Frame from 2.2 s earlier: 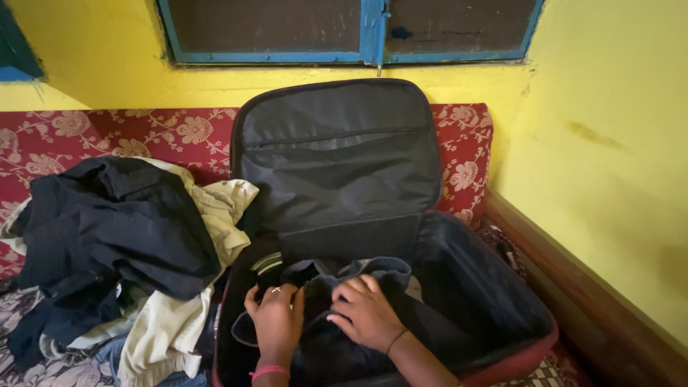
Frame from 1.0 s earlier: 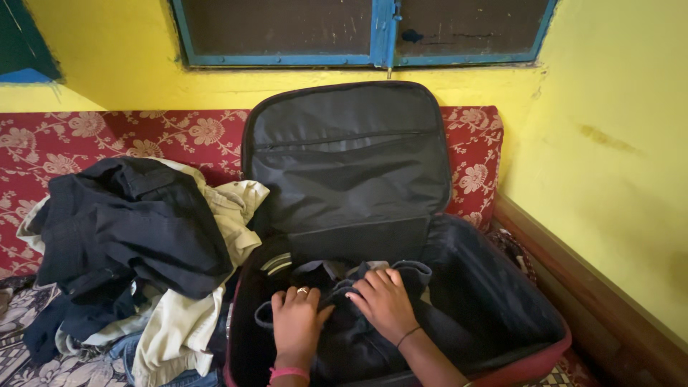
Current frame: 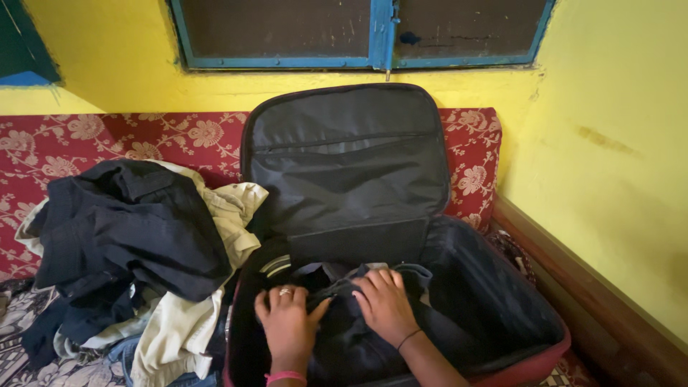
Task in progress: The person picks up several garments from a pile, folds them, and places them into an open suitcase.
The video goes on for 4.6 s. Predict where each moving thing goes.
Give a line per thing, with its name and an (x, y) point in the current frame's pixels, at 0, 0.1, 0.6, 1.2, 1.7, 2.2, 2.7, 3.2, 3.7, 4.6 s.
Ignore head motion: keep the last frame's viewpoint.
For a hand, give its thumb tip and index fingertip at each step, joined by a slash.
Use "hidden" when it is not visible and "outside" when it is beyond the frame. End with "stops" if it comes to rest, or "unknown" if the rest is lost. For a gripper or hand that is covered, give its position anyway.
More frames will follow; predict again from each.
left hand: (326, 299)/(303, 289) (321, 297)/(291, 281) (315, 298)/(286, 292) (289, 296)/(272, 277) (279, 301)/(261, 294) (276, 299)/(268, 294) (277, 301)/(278, 293) (274, 300)/(272, 293) (275, 299)/(268, 306) (266, 303)/(259, 299)
right hand: (356, 294)/(356, 281) (357, 293)/(359, 276) (361, 289)/(371, 279) (362, 294)/(369, 286) (360, 300)/(364, 287) (359, 301)/(362, 287) (362, 300)/(364, 287) (379, 278)/(384, 281) (374, 280)/(388, 290) (395, 296)/(400, 265)

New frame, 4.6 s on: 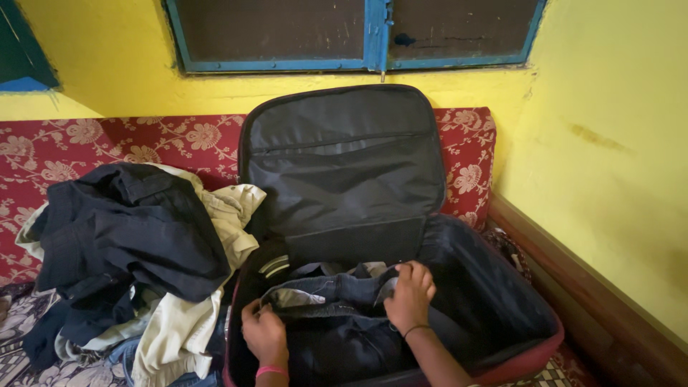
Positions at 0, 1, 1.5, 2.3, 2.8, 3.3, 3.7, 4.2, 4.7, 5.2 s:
left hand: (265, 304)/(258, 300) (284, 294)/(280, 305) (277, 294)/(277, 311) (287, 309)/(271, 292) (284, 310)/(260, 310) (293, 313)/(265, 318) (299, 308)/(289, 302) (308, 307)/(288, 291) (295, 303)/(269, 285) (295, 316)/(280, 283)
right hand: (393, 296)/(398, 265) (413, 275)/(415, 280) (401, 273)/(397, 274) (394, 272)/(400, 278) (390, 291)/(388, 282) (392, 296)/(409, 276) (388, 294)/(386, 280) (387, 287)/(387, 276) (377, 286)/(385, 276) (366, 298)/(358, 274)

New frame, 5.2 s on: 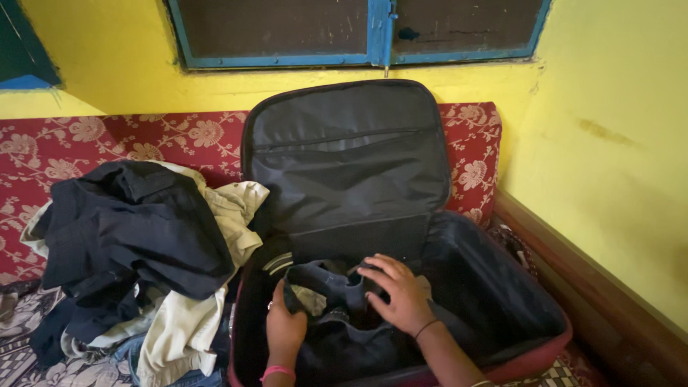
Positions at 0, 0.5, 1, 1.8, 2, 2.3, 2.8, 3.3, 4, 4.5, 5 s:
dark grey trousers: (346, 322) (346, 322) (349, 323) (354, 324) (353, 327) (348, 323) (344, 319) (422, 163) (368, 231) (417, 166) (356, 243)
left hand: (296, 313)/(282, 279) (298, 314)/(291, 275) (304, 307)/(303, 282) (355, 320)/(336, 323) (342, 306)/(327, 321) (333, 300)/(325, 307) (317, 292)/(302, 273) (389, 213)/(334, 169) (414, 255)/(325, 237) (384, 209)/(361, 183) (333, 216)/(325, 219)
right hand: (368, 295)/(360, 270) (372, 287)/(381, 290) (374, 289)/(374, 284) (368, 290)/(368, 290) (356, 311)/(361, 303) (346, 345)/(347, 309) (351, 332)/(357, 315) (484, 27)/(512, 23) (386, 131)/(393, 140) (496, 3)/(491, 43) (357, 325)/(394, 277)

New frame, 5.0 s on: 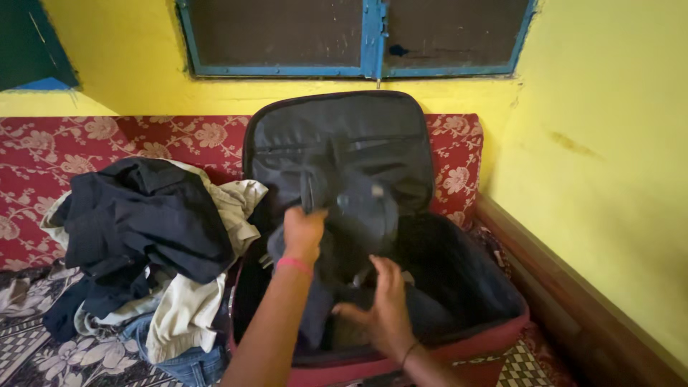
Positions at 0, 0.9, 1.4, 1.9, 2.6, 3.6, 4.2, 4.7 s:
dark grey trousers: (344, 236) (417, 212) (347, 248) (231, 133) (176, 190) (149, 177) (117, 209) (132, 204)
left hand: (324, 211)/(317, 213) (372, 192)/(299, 163) (399, 263)/(310, 229) (361, 152)/(253, 101) (195, 148)/(162, 112) (199, 235)/(203, 221) (178, 203)/(172, 185) (256, 229)/(245, 205)
right hand: (339, 304)/(374, 263) (389, 52)/(372, 43) (351, 168)/(337, 167) (341, 56)/(304, 27) (226, 238)/(222, 212) (189, 166)/(171, 134) (189, 242)/(180, 221) (309, 279)/(310, 253)

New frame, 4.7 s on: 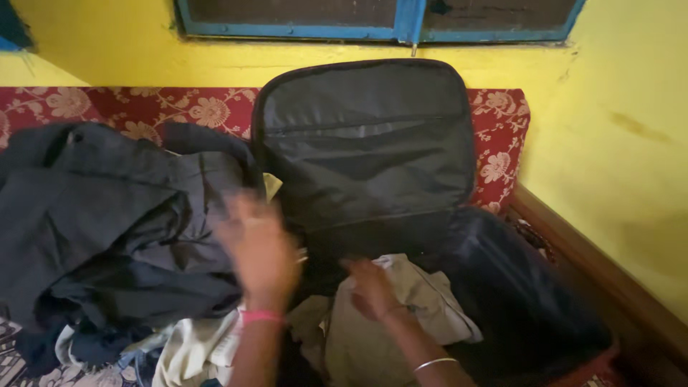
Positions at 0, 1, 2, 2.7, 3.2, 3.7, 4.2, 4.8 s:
light grey long-sleeved shirt: (392, 317) (393, 304) (384, 314) (396, 314) (394, 320) (393, 319) (392, 327) (384, 330)
left hand: (282, 242)/(267, 212) (354, 318)/(348, 292) (360, 294)/(341, 281) (298, 305)/(287, 307) (363, 337)/(315, 303) (356, 327)/(329, 322) (342, 337)/(330, 330) (340, 305)/(325, 307)
right hand: (343, 294)/(343, 263) (370, 317)/(366, 310) (405, 296)/(401, 266) (449, 264)/(447, 255) (431, 277)/(421, 267) (438, 274)/(429, 259) (435, 285)/(424, 269) (403, 328)/(390, 304)

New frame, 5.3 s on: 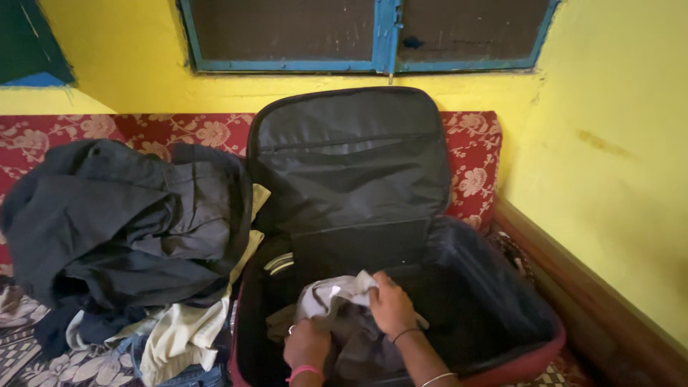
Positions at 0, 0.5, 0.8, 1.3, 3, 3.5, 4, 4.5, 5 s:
light grey long-sleeved shirt: (349, 317) (345, 313) (357, 258) (358, 218) (370, 126) (262, 186) (231, 115) (94, 183) (95, 192)
left hand: (321, 327)/(309, 328) (307, 291)/(294, 292) (321, 205)/(304, 196) (275, 159)/(265, 162) (388, 157)/(316, 128) (336, 70)/(296, 9) (298, 97)/(288, 24) (140, 171)/(146, 150) (170, 216)/(161, 199)
right hand: (372, 286)/(374, 277) (368, 323)/(371, 298) (403, 205)/(406, 189) (447, 115)/(436, 108) unknown

